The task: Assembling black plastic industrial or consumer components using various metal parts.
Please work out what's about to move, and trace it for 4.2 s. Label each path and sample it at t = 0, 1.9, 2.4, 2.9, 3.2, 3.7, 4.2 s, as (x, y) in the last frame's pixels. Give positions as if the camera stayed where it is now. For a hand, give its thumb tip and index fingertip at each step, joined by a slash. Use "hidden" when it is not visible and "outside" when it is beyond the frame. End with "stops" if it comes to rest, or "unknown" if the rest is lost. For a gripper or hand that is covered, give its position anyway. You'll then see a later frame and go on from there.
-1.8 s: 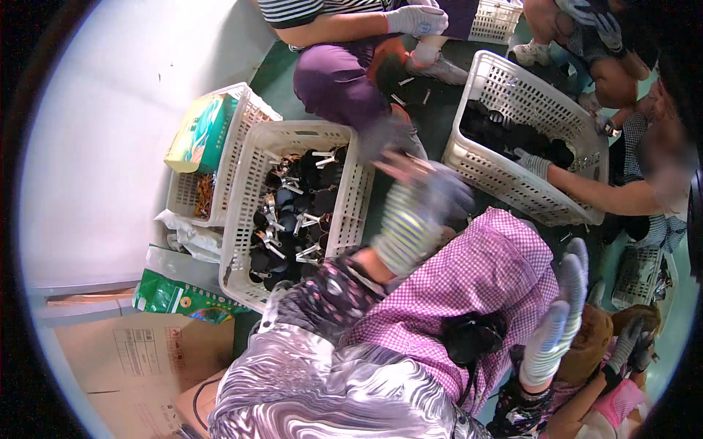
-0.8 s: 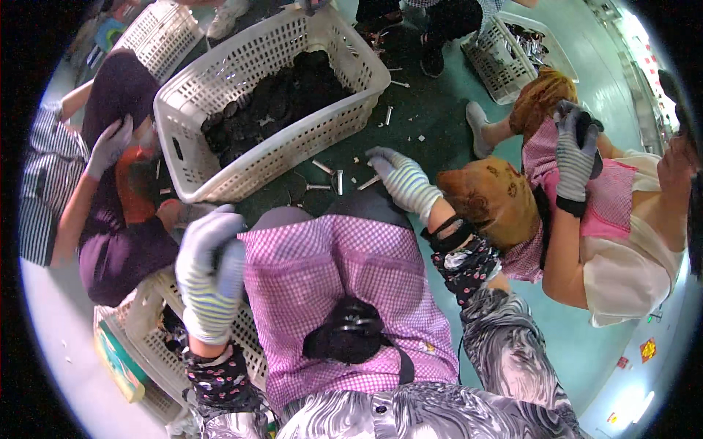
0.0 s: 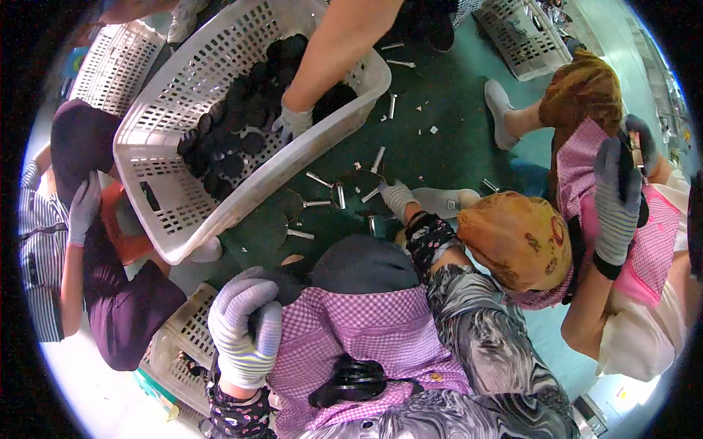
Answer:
metal ring clip with forked ends: (376, 193) (412, 397) (371, 409) (361, 423) (347, 422) (345, 423) (414, 437)
black plastic disc: hidden (337, 409) (338, 424) (311, 413) (305, 427) (337, 431) outside
left hand: (273, 307)/(271, 291) (349, 409)/(346, 410) (302, 435)/(329, 381) (253, 411)/(302, 382) (246, 425)/(314, 399) outside/(357, 420) outside/(385, 430)
right hand: (376, 189)/(376, 184) (423, 420)/(416, 405) outside outside outside (349, 432)/outside outside/(378, 406)

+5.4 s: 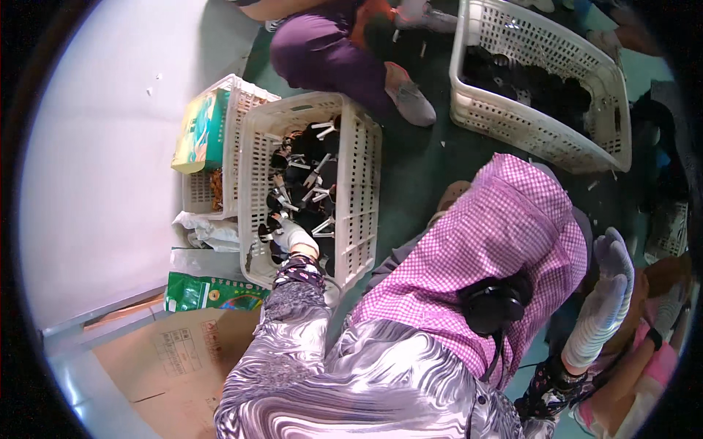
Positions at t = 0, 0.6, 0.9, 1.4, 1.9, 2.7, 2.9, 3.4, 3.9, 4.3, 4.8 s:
metal ring clip with forked ends: hidden hidden hidden hidden hidden (523, 222) (519, 226) (556, 225) (594, 289) (545, 300) (532, 314)
black plastic disc: hidden hidden hidden hidden hidden hidden hidden hidden (533, 243) (533, 238) (520, 226)
left hand: (285, 217)/(283, 230) (475, 296)/(501, 278) (468, 290)/(484, 276) (482, 277)/(501, 271) (496, 272)/(507, 268) (496, 277)/(515, 272) (506, 274)/(525, 269) (505, 273)/(530, 267) (544, 257)/(548, 227) (540, 247)/(549, 224) (490, 180)/(547, 198)
right hand: (625, 279)/(616, 244) (572, 217)/(568, 212) (539, 220)/(537, 219) (532, 217)/(533, 211) (548, 219)/(549, 215) (533, 225)/(529, 217) (530, 225)/(527, 222) (551, 225)/(558, 222) (568, 324)/(584, 305) (506, 320)/(528, 300) (542, 393)/(511, 326)

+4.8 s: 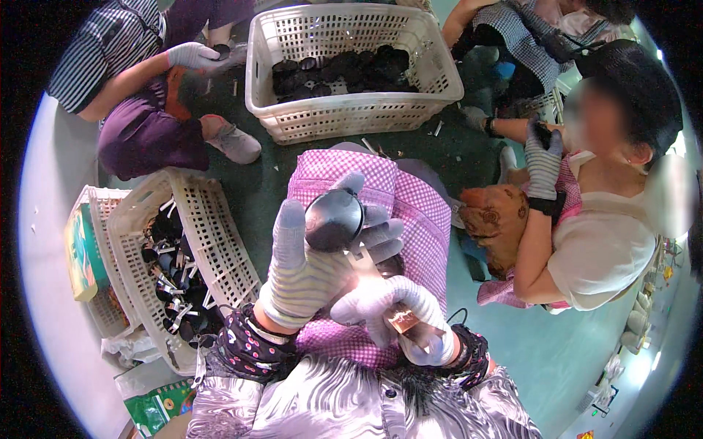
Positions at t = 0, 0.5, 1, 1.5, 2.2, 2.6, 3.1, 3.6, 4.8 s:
metal ring clip with forked ends: (379, 291) (367, 287) (363, 282) (349, 259) (427, 218) (324, 203) (168, 281) hidden hidden
black plastic disc: (333, 219) (335, 223) (334, 221) (341, 236) (421, 194) (302, 169) (157, 292) hidden hidden
left hand: (278, 199)/(357, 179) (294, 201)/(363, 187) (285, 191)/(355, 182) (306, 207)/(368, 217) (378, 224)/(379, 202) (339, 247)/(341, 235) (178, 276)/(188, 276) (156, 241)/(147, 239) (346, 296)/(356, 285)
right hand: (438, 355)/(368, 309) (396, 315)/(353, 302) (397, 300)/(354, 296) (369, 257)/(355, 308) (440, 227)/(392, 237) (349, 276)/(342, 197) (474, 184)/(448, 151) (447, 158)/(438, 145) (370, 183)/(375, 183)

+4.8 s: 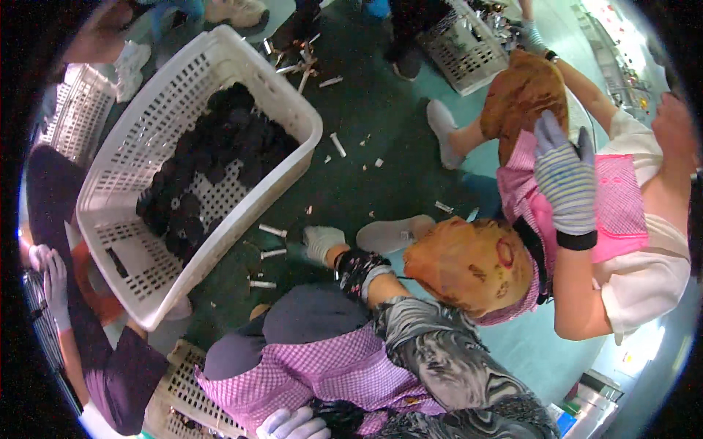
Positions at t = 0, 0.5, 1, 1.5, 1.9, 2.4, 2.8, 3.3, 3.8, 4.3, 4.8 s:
metal ring clip with forked ends: (304, 244) (327, 231) (329, 236) (342, 234) (361, 229) outside outside outside outside outside outside
black plastic disc: hidden hidden hidden hidden hidden hidden hidden hidden (265, 435) outside outside
left hand: (327, 436)/(327, 431) (328, 431)/(329, 426) outside outside outside outside outside/(239, 428) outside/(238, 427) (207, 432)/(230, 390) outside/(231, 420) outside/(241, 424)
right hand: (307, 247)/(313, 239) (339, 244)/(329, 230) (335, 249)/(327, 236) (338, 247)/(346, 230) (355, 251)/(350, 238) outside outside outside outside outside outside

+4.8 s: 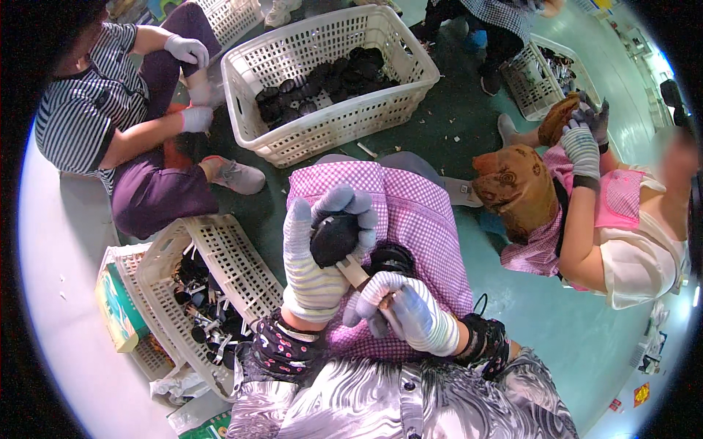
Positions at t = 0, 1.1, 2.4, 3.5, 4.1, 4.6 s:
metal ring clip with forked ends: (365, 283) (376, 250) (204, 314) hidden hidden hidden
black plastic disc: (334, 238) (361, 217) (199, 306) hidden hidden hidden
metal ring clip with forked ends: hidden hidden hidden (401, 212) (421, 171) (424, 129)
left hand: (291, 205)/(343, 194) (307, 203)/(343, 179) (196, 302)/(199, 303) (361, 316)/(367, 293) (372, 303)/(377, 280) (373, 297)/(380, 273)
right hand: (405, 290)/(365, 310) (380, 251)/(358, 275) (441, 147)/(430, 123) (404, 216)/(405, 216) (412, 179)/(414, 172) (420, 214)/(422, 190)

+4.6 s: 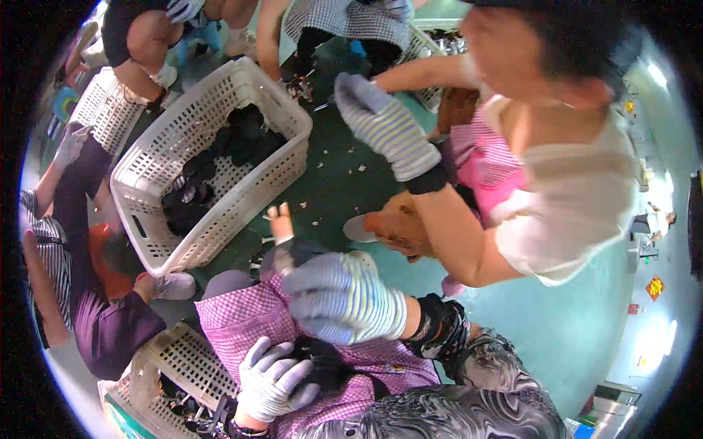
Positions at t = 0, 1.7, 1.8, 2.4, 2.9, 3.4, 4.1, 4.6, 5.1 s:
metal ring clip with forked ends: (283, 236) (315, 350) (315, 352) (302, 340) (296, 343) (294, 407) (280, 387) (272, 383) (279, 360)
black plastic disc: hidden hidden hidden (286, 376) (258, 368) (236, 373) (243, 366) (261, 374) (270, 327)
left hand: (316, 385)/(310, 367) (310, 395)/(314, 391) (308, 394)/(312, 390) (315, 379)/(283, 359) (275, 381)/(253, 344) (193, 373)/(232, 330) (203, 368)/(244, 331) (232, 383)/(275, 349) (272, 379)/(245, 325)
right hand: (311, 327)/(300, 310) (319, 372)/(300, 363) (318, 374)/(299, 364) (291, 372)/(290, 356) (306, 385)/(293, 363) (322, 431)/(307, 421) (293, 389)/(301, 402) (279, 379)/(308, 403) (286, 378)/(264, 358)

